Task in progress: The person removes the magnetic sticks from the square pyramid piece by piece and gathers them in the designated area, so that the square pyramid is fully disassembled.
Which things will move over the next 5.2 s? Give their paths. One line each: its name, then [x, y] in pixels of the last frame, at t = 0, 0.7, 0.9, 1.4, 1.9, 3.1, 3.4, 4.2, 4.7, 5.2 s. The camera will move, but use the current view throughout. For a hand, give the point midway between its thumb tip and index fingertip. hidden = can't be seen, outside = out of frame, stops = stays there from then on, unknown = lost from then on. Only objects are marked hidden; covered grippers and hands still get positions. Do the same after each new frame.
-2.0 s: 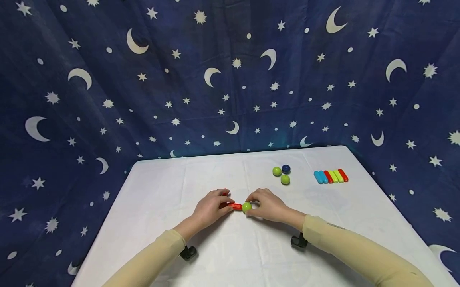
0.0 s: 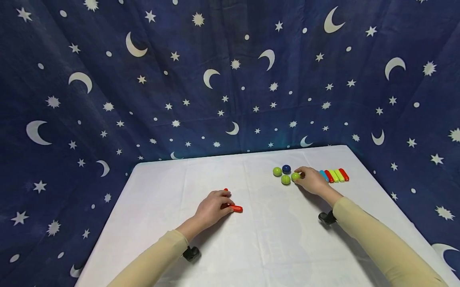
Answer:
red magnetic stick: [236, 209] [236, 209] [236, 209] [238, 207] [239, 206] [246, 204] [263, 186] [356, 171] [350, 175] [350, 175]
right hand: [298, 176] [297, 175] [299, 171] [257, 196] [243, 209] [249, 205] [267, 188] [364, 175] [362, 176] [344, 159]

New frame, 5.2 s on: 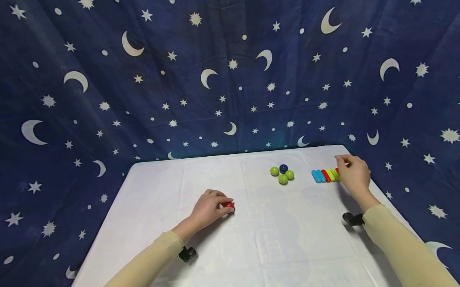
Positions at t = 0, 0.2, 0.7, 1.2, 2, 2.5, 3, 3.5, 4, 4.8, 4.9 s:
red magnetic ball: [230, 206] [232, 205] [231, 208] [230, 206] [253, 202] [291, 188] stops
left hand: [234, 206] [235, 206] [226, 206] [222, 207] [223, 208] [222, 208] [222, 208] [223, 209] [223, 208] [198, 210] [197, 210]
right hand: [341, 159] [301, 163] [237, 205] [231, 209] [255, 205] [292, 189] [293, 187] [293, 185] [264, 189] [223, 209] [224, 209]

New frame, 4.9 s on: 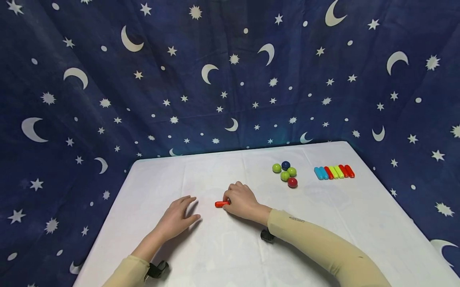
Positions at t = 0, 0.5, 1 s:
red magnetic stick: [222, 204] [277, 177] hidden
right hand: [226, 206] [281, 180] unknown

